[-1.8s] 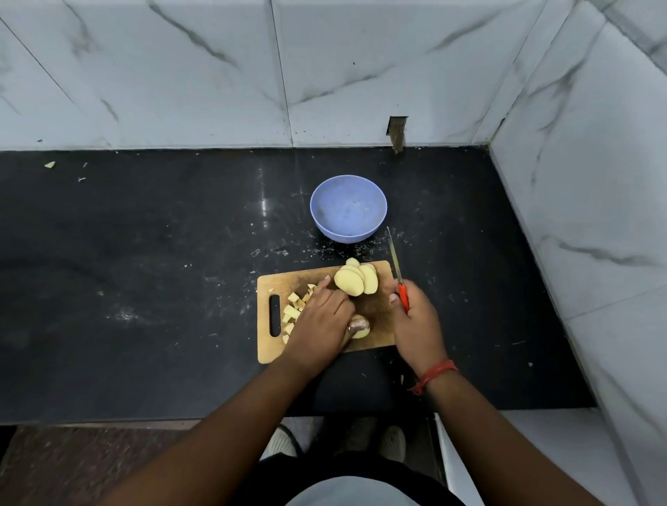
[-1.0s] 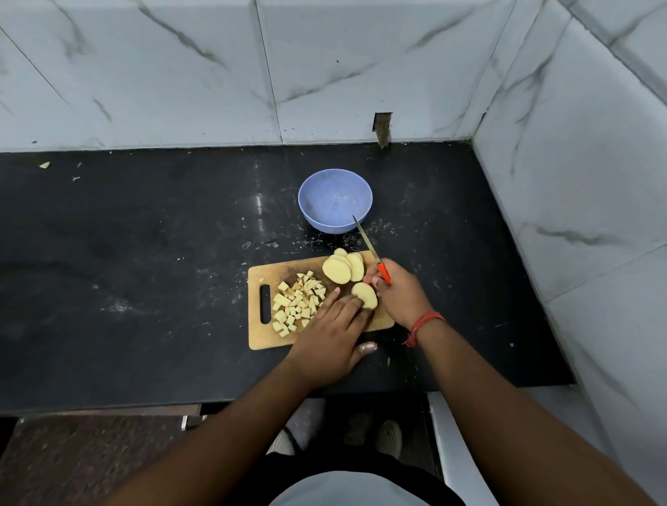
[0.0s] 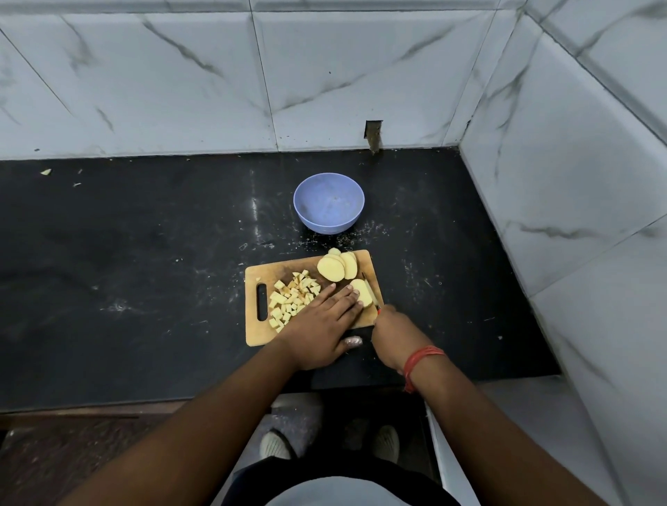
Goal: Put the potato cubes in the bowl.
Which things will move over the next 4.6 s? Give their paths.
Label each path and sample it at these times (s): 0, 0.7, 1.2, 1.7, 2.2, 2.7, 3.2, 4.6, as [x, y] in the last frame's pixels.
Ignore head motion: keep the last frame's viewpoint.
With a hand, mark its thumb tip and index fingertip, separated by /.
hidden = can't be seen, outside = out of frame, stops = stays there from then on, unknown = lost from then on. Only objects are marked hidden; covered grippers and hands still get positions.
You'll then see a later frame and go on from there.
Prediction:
knife with orange handle: [375, 300] [391, 340] [372, 311] [369, 308] [389, 336] [367, 312] [364, 310] [351, 273]
left hand: [360, 337]/[360, 298] [356, 329]/[359, 299] [353, 329]/[356, 297] [353, 327]/[357, 299] [352, 329]/[353, 296] [350, 330]/[351, 298] [351, 327]/[355, 298] [350, 315]/[346, 299]
right hand: [385, 333]/[390, 318] [399, 368]/[401, 364] [382, 343]/[385, 329] [363, 333]/[367, 320] [395, 361]/[398, 357] [375, 346]/[382, 326] [356, 334]/[360, 325] [361, 304]/[354, 282]

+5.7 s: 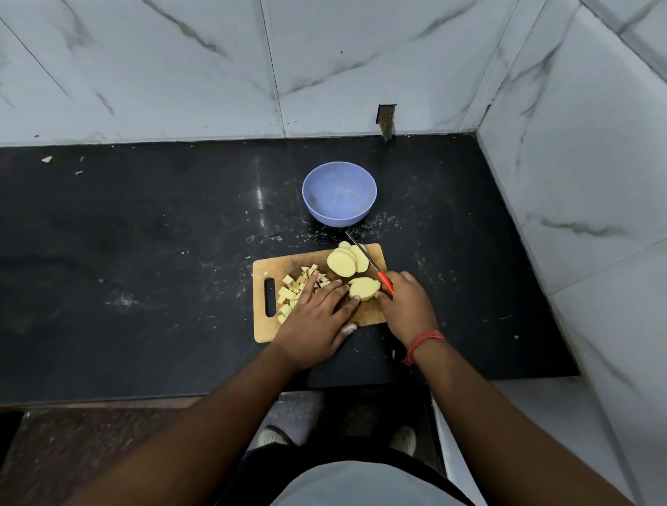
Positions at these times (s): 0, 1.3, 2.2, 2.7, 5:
knife with orange handle: [374, 266] [368, 269] [384, 310] [381, 316] [372, 324]
right hand: [379, 291]/[380, 279] [375, 290]/[372, 272] [393, 338]/[396, 322] [369, 365]/[376, 356] [352, 343]/[361, 374]

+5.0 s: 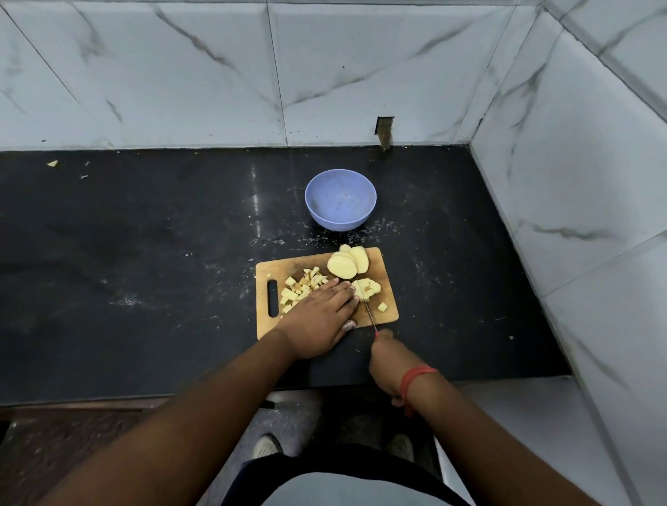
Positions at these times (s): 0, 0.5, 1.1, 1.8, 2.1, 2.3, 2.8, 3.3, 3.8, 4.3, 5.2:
knife with orange handle: [373, 323] [414, 310] [421, 284] [366, 249] [346, 251] [345, 252] [397, 245] [382, 278] [389, 273] [387, 295] [397, 315]
round potato slice: [342, 267] [342, 267] [342, 267] [342, 267] [338, 264] [338, 265] [371, 264] [374, 295] stops
left hand: [352, 320]/[353, 296] [366, 318]/[367, 295] [362, 325]/[365, 295] [343, 331]/[352, 303] [345, 334]/[350, 305] [353, 338]/[357, 313] [377, 330]/[378, 294] [363, 312]/[356, 288] [369, 325]/[369, 292] [367, 329]/[368, 298] [363, 328]/[367, 297]
right hand: [354, 342]/[363, 373] [412, 339]/[413, 343] [417, 311]/[413, 315] [371, 270]/[364, 266] [344, 270]/[355, 260] [344, 268]/[350, 264] [378, 263]/[381, 263] [374, 296]/[381, 294] [386, 292]/[381, 287] [398, 317]/[395, 312] [400, 348]/[404, 338]

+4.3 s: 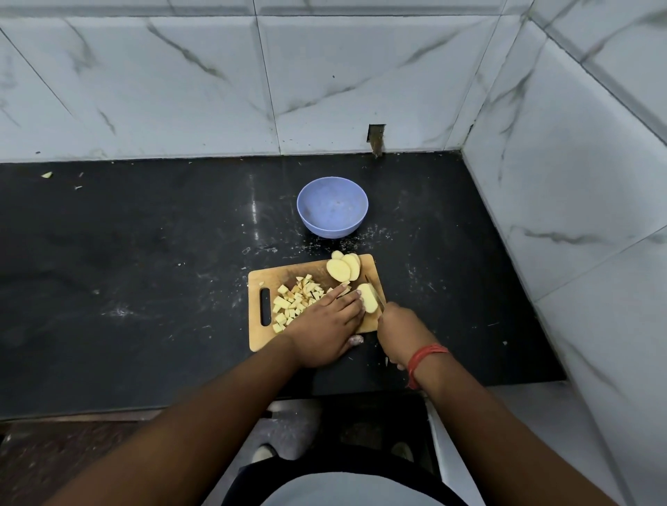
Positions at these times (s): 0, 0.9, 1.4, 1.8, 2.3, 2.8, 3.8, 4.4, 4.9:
knife with orange handle: [379, 302] [389, 322] [368, 303] [384, 333] [366, 309] [387, 335] [370, 284] stops
left hand: [360, 336]/[360, 304] [356, 336]/[360, 304] [354, 332]/[359, 306] [354, 332]/[359, 304] [354, 331]/[357, 304] [356, 329]/[356, 302] [353, 316]/[352, 294] [359, 315]/[354, 288] [357, 322]/[347, 300]
right hand: [390, 324]/[388, 319] [393, 356]/[396, 345] [367, 332]/[366, 333] [394, 372]/[394, 360] [360, 334]/[362, 325] [392, 361]/[394, 363] [375, 299]/[363, 287] [369, 288]/[367, 290] [374, 297]/[368, 299]

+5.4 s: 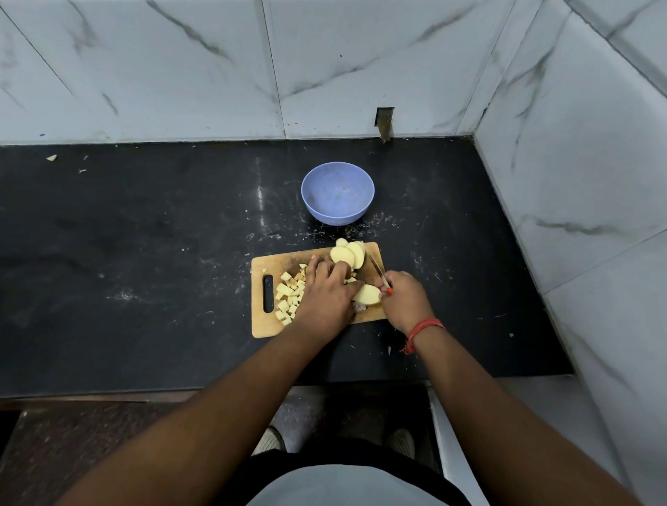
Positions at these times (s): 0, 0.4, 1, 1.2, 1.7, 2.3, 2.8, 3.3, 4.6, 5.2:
knife with orange handle: [381, 275] [386, 268] [382, 307] [377, 306] [385, 317] [374, 318] [368, 310] [372, 327] [409, 306] [390, 260]
pile of potato cubes: [291, 293] [291, 293] [291, 293] [291, 293] [291, 293] [291, 293] [291, 293] [291, 293] [291, 293] [322, 290]
left hand: [360, 309]/[355, 284] [362, 306]/[359, 282] [358, 333]/[361, 297] [357, 334]/[364, 296] [355, 332]/[363, 296] [354, 331]/[360, 296] [347, 331]/[351, 300] [348, 329]/[352, 300] [377, 332]/[382, 297] [349, 304]/[342, 271]
right hand: [391, 292]/[377, 288] [391, 285]/[382, 284] [390, 330]/[393, 320] [384, 340]/[386, 323] [390, 349]/[392, 341] [374, 350]/[381, 337] [374, 351]/[375, 331] [377, 373]/[382, 351] [407, 322]/[404, 330] [390, 282]/[388, 280]

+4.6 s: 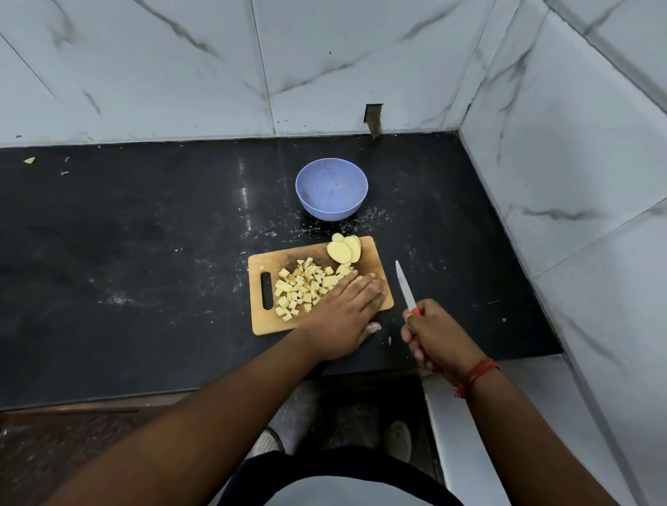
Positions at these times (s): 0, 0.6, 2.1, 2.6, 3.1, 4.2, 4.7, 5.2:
knife with orange handle: [409, 295] [387, 252] [376, 256] [363, 253] [352, 257] [346, 246] [384, 241] [369, 226]
pile of potato cubes: [307, 286] [321, 283] [314, 289] [324, 286] [320, 286] [324, 287] [316, 282] [327, 291]
left hand: [378, 323]/[380, 289] [349, 297]/[340, 265] [337, 356]/[327, 350] [301, 282]/[294, 265] [308, 274]/[288, 250] [316, 279]/[308, 258] [341, 318]/[349, 291] [357, 264]/[353, 238]
right hand: [407, 311]/[405, 318] [388, 274]/[386, 271] [371, 272]/[365, 268] [368, 270]/[359, 267] [353, 274]/[347, 264] [342, 262]/[334, 250] [377, 249]/[368, 243] [369, 241]/[361, 239]

